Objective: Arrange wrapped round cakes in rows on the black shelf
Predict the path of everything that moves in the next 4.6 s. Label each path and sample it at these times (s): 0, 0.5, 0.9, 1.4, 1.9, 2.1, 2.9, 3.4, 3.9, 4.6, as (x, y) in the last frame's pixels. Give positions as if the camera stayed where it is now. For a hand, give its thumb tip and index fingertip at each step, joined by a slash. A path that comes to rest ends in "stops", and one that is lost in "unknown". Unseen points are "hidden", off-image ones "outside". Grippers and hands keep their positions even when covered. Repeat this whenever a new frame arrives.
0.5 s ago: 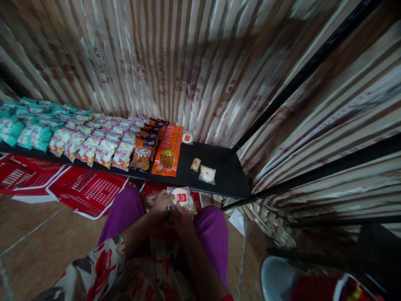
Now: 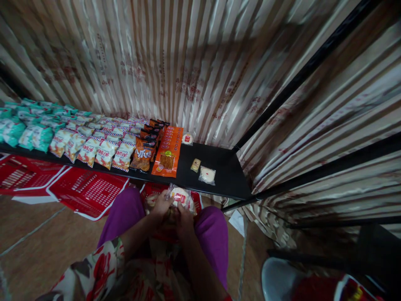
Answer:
wrapped round cake with red label: (180, 198) (178, 201) (180, 198) (182, 191) (184, 182) (186, 176) (189, 155) (191, 149) (191, 146) (190, 142)
left hand: (175, 199)/(173, 195) (176, 201)/(176, 196) (178, 193)/(174, 192) (179, 188)/(176, 188) unknown

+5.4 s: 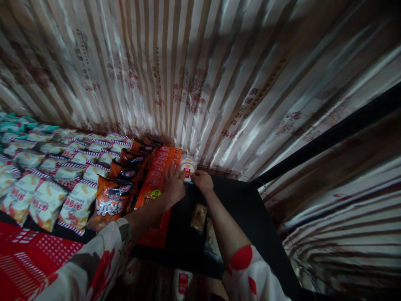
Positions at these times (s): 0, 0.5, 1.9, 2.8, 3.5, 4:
left hand: (182, 186)/(185, 173) (183, 187)/(186, 175) (196, 214)/(199, 203) outside (142, 279)/(147, 275) (148, 267)/(154, 263)
right hand: (192, 175)/(192, 176) (191, 174)/(192, 175) (203, 192)/(199, 188) outside/(153, 297) (167, 293)/(164, 274) (167, 277)/(165, 260)

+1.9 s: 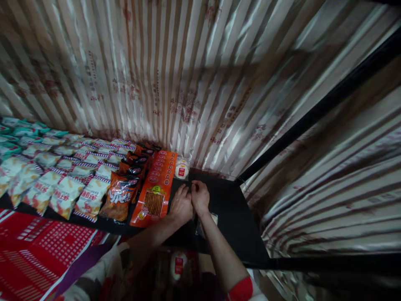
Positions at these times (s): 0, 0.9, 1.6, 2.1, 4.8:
left hand: (190, 202)/(192, 195) outside/(163, 280) (145, 260)/(149, 259) (149, 252)/(154, 251) (135, 294)/(135, 287)
right hand: (195, 186)/(192, 183) (162, 274)/(155, 271) (167, 269)/(163, 257) (166, 259)/(163, 247) (158, 300)/(160, 283)

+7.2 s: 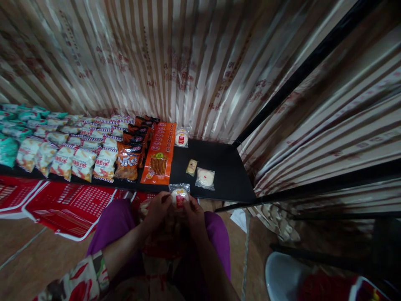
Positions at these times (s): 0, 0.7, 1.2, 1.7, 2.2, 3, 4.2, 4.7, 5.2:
wrapped round cake with red label: (180, 198) (177, 186) (180, 170) (182, 155) (184, 148) (183, 144) stops
left hand: (170, 197)/(172, 196) (167, 183)/(171, 183) (169, 172)/(173, 168) (174, 160)/(176, 155) (178, 153)/(180, 150) (177, 150)/(179, 145) (177, 151)/(179, 145) (177, 151)/(179, 144) (180, 154)/(184, 149)
right hand: (185, 200)/(183, 194) (184, 187)/(182, 184) (185, 171)/(184, 171) (187, 158)/(187, 157) (189, 151)/(188, 149) (187, 146)/(187, 145) stops

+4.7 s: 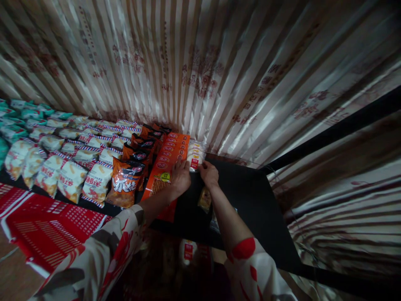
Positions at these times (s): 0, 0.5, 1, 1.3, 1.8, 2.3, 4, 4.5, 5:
wrapped round cake with red label: (188, 252) (188, 252) (188, 252) (188, 252) (188, 252) (188, 252) (188, 252) (186, 251) (180, 260)
small yellow snack packet: (204, 199) (204, 199) (204, 199) (204, 199) (204, 199) (214, 203) (235, 214) stops
left hand: (187, 173)/(190, 163) (191, 178)/(196, 171) (192, 180)/(197, 175) (193, 187)/(197, 185) (186, 216)/(192, 209) (189, 239)/(196, 234) unknown
right hand: (200, 165)/(201, 162) (199, 165)/(201, 164) (203, 167)/(207, 164) (203, 175)/(201, 170) (195, 200)/(189, 191) (202, 210)/(203, 196) unknown

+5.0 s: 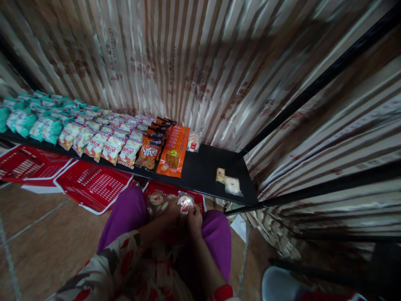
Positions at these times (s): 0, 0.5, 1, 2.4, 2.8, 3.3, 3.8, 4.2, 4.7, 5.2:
wrapped round cake with red label: (185, 204) (185, 206) (188, 197) (194, 171) (195, 166) (196, 160) (196, 154) (195, 151) stops
left hand: (182, 206)/(185, 204) (179, 206)/(181, 203) (180, 199)/(182, 195) (188, 172)/(189, 170) (191, 170)/(191, 167) (194, 166)/(191, 160) (193, 164)/(193, 155) (194, 163)/(194, 152) stops
right hand: (192, 207)/(190, 204) (192, 207)/(189, 206) (195, 200)/(193, 197) (200, 173)/(199, 171) (201, 169)/(200, 168) (201, 163)/(201, 161) (200, 157)/(200, 156) (200, 154)/(200, 153) stops

